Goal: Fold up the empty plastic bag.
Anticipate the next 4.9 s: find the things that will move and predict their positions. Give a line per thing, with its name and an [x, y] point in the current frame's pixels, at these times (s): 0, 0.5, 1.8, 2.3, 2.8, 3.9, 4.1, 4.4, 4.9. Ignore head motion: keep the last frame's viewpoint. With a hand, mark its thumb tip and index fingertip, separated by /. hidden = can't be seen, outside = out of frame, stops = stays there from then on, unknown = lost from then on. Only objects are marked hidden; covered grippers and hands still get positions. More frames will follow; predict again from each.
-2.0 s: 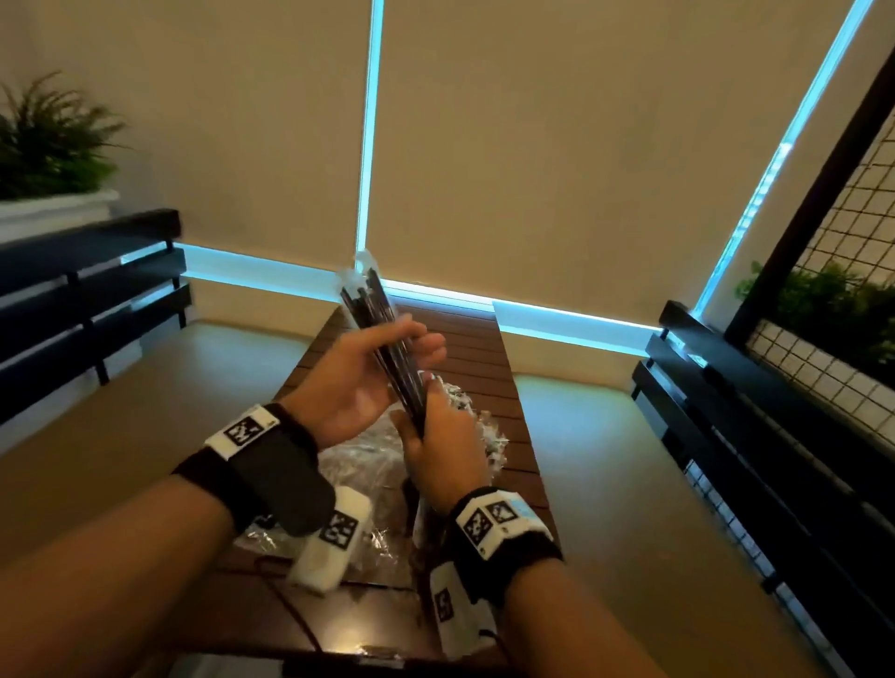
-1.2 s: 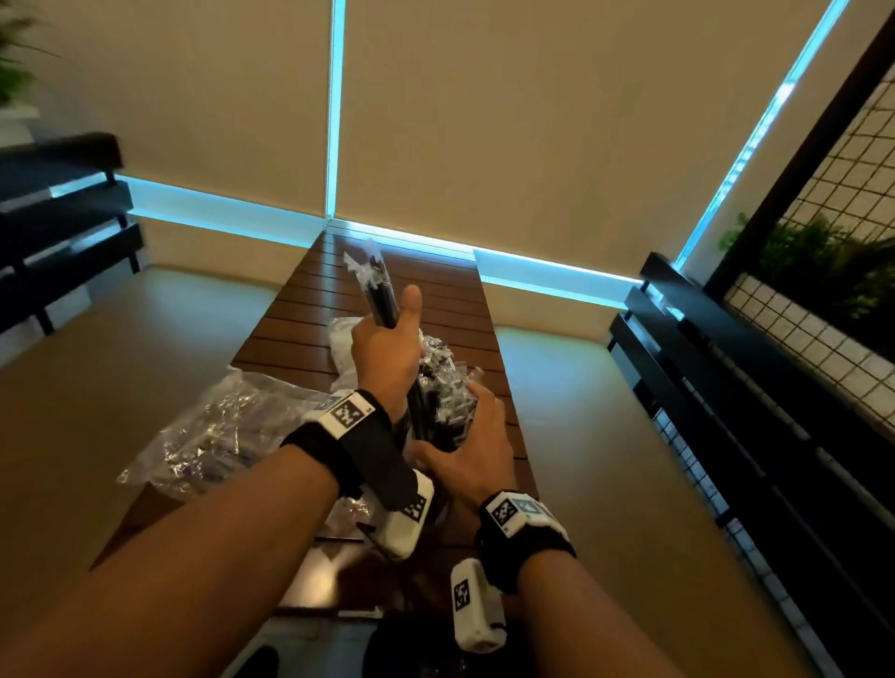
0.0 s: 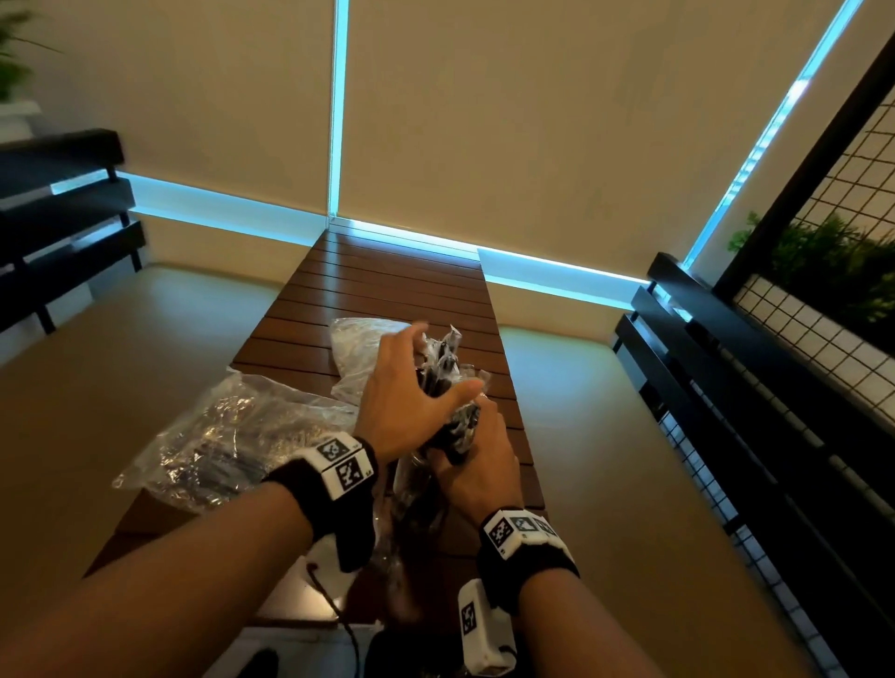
bundle of wrapped black straws: hidden hidden [234, 466] [234, 466] [223, 477] [367, 308] [345, 311] [321, 290] [400, 291]
clear plastic zip bag: [231, 440] [231, 440] [251, 444] [257, 451] [258, 456] [290, 457] [218, 438] stops
left hand: [480, 376]/[431, 326] [477, 408]/[470, 357] [210, 502]/[221, 476] [202, 485]/[212, 498] [215, 497]/[194, 464] [252, 493]/[246, 483] [316, 394]/[324, 375] [359, 240]/[344, 281] [419, 306]/[416, 310]
right hand: [424, 445]/[459, 400] [421, 449]/[449, 400] [330, 482]/[321, 488] [283, 521]/[291, 519] [281, 553]/[277, 523] [386, 358]/[419, 342] [369, 365]/[392, 360] [306, 387]/[336, 369] [407, 148]/[386, 154]

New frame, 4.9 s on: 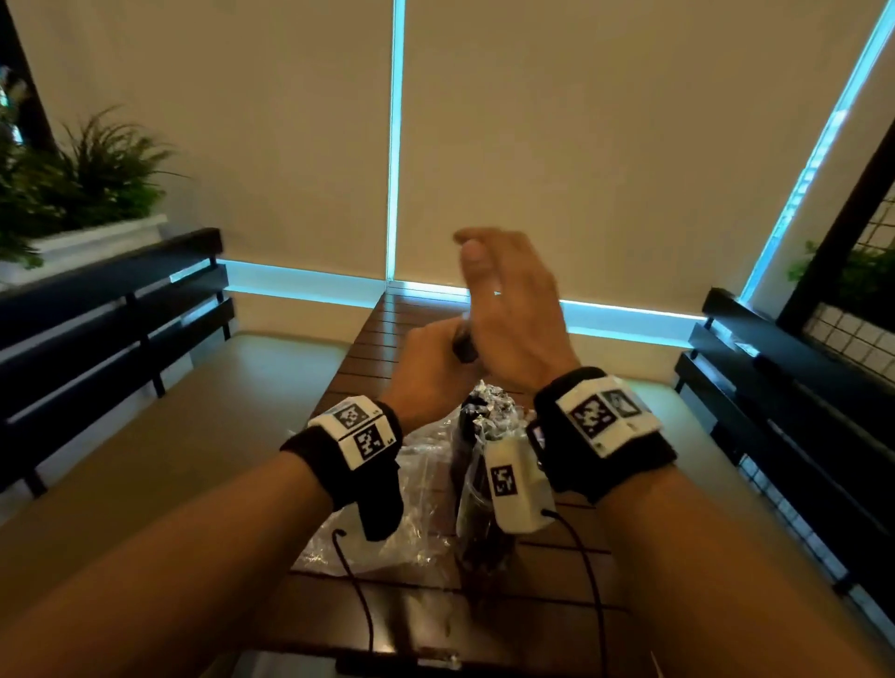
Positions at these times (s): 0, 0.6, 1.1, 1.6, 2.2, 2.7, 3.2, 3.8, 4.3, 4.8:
bundle of wrapped black straws: [466, 347] [458, 367] [450, 373] [484, 369] [472, 364] [436, 373] [438, 357] [435, 375] [477, 406] [493, 414]
left hand: [483, 358]/[482, 361] [498, 355]/[478, 373] [483, 353]/[472, 374] [520, 350]/[497, 380] [503, 346]/[488, 368] [462, 348]/[458, 371] [464, 327]/[453, 343] [457, 348]/[455, 367] [508, 393]/[490, 422] [533, 418]/[499, 384]
right hand: [474, 244]/[456, 247] [481, 472]/[559, 417] [472, 487]/[532, 451] [480, 473]/[525, 453] [483, 473]/[524, 457] [475, 483]/[520, 448] [476, 480]/[521, 450] [469, 483]/[518, 443] [481, 478]/[519, 459] [475, 482]/[513, 461]

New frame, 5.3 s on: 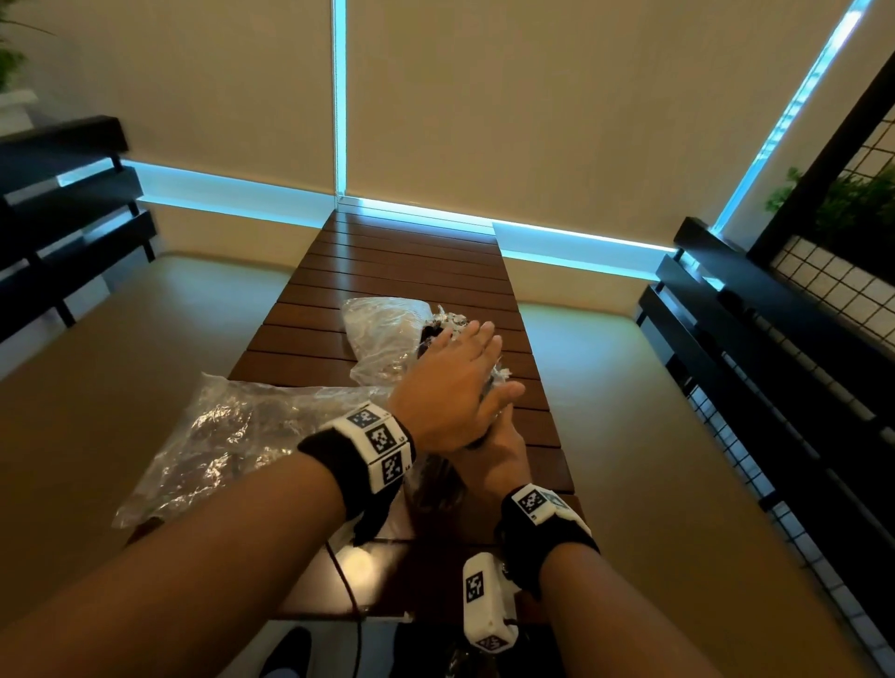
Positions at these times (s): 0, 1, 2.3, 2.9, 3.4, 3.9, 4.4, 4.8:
clear plastic zip bag: [245, 440] [245, 440] [247, 450] [228, 451] [144, 365] [190, 433] [243, 421] [259, 424]
left hand: [517, 386]/[498, 334] [522, 429]/[503, 351] [215, 402]/[185, 386] [195, 435]/[186, 439] [241, 332]/[237, 308] [259, 514]/[266, 505] [255, 419]/[242, 406] [229, 443]/[233, 433]
right hand: [439, 433]/[479, 393] [437, 427]/[493, 383] [297, 468]/[311, 468] [340, 507]/[352, 480] [336, 380]/[349, 334] [316, 509]/[310, 501] [330, 494]/[326, 492] [317, 517]/[323, 499]

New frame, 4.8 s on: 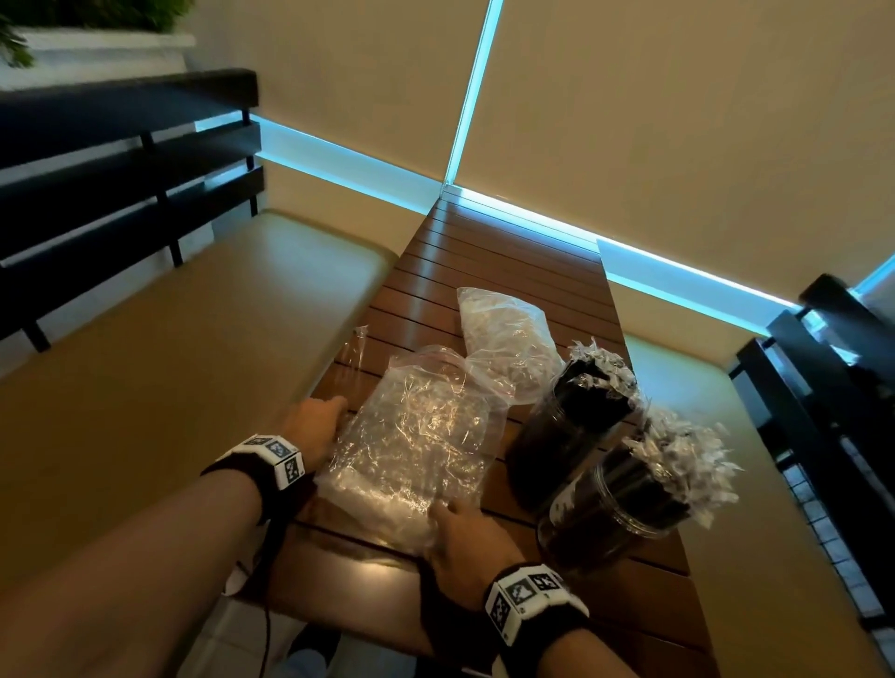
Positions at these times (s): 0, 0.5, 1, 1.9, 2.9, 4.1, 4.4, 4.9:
clear plastic zip bag: [417, 445] [425, 436] [431, 434] [427, 426] [416, 438] [410, 447] [394, 454] [398, 447]
left hand: [338, 432]/[342, 422] [397, 509]/[397, 518] [407, 501]/[381, 515] [385, 501]/[391, 480] [390, 496]/[386, 465] [378, 457]/[371, 445] [377, 442]/[355, 423] [377, 425]/[360, 414]
right hand: [427, 541]/[429, 519] [418, 543]/[410, 486] [419, 497]/[420, 519] [435, 500]/[430, 484] [437, 476]/[444, 485] [428, 455]/[433, 465] [429, 445]/[438, 426] [417, 463]/[434, 453]

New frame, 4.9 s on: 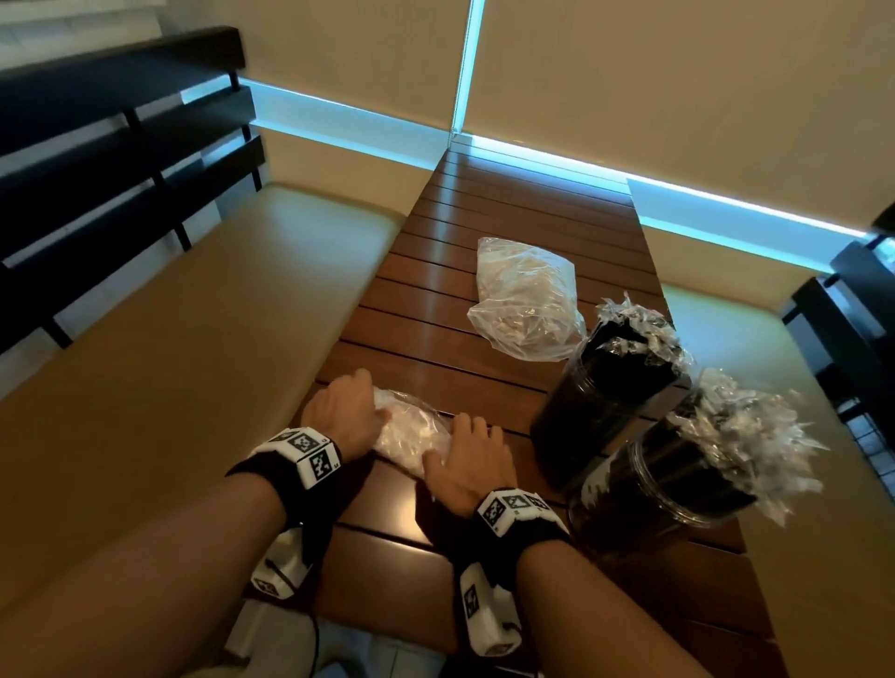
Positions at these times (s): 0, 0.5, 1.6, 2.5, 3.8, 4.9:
clear plastic zip bag: [410, 431] [453, 372] [472, 430] [426, 542] [471, 585] [477, 539]
clear plastic zip bag: [526, 299] [526, 299] [531, 293] [353, 359] [430, 428] [421, 422]
left hand: [386, 407]/[367, 396] [438, 407]/[441, 400] [480, 352]/[505, 337] [332, 218]/[364, 237] [414, 538]/[423, 457] [363, 462]/[361, 457]
right hand: [431, 447]/[451, 434] [449, 345]/[438, 366] [474, 397]/[483, 412] [410, 508]/[389, 464] [434, 519]/[440, 484] [477, 480]/[476, 479]

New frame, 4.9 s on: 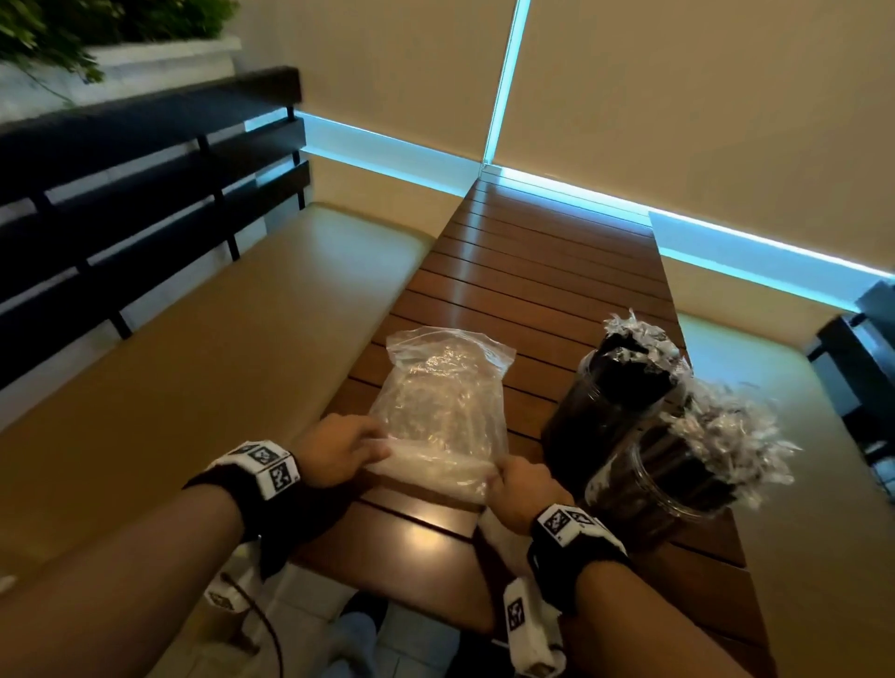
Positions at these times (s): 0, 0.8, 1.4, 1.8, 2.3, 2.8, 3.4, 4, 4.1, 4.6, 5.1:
clear plastic zip bag: [503, 538] [503, 538] [503, 538] [503, 538] [503, 538] [503, 538] [503, 538] [503, 538] [503, 538] [411, 433] [529, 441]
clear plastic zip bag: [441, 415] [435, 405] [428, 411] [427, 420] [413, 406] [416, 424] [408, 428] [397, 433] [395, 435] [399, 347] [482, 297]
left hand: [387, 447]/[385, 445] [398, 461]/[406, 446] [388, 423]/[380, 425] [374, 454]/[389, 427] [394, 426]/[386, 435] [375, 418]/[368, 403] [374, 417]/[375, 423] [378, 450]/[376, 425] [363, 458]/[368, 429] [390, 357]/[402, 345] [491, 328]/[482, 281]
right hand: [488, 471]/[487, 473] [474, 479]/[469, 460] [478, 450]/[479, 449] [471, 462]/[482, 454] [454, 461]/[456, 437] [450, 427]/[460, 429] [425, 450]/[435, 433] [429, 447]/[436, 440] [427, 448]/[435, 447] [408, 333]/[403, 346] [610, 242]/[555, 280]

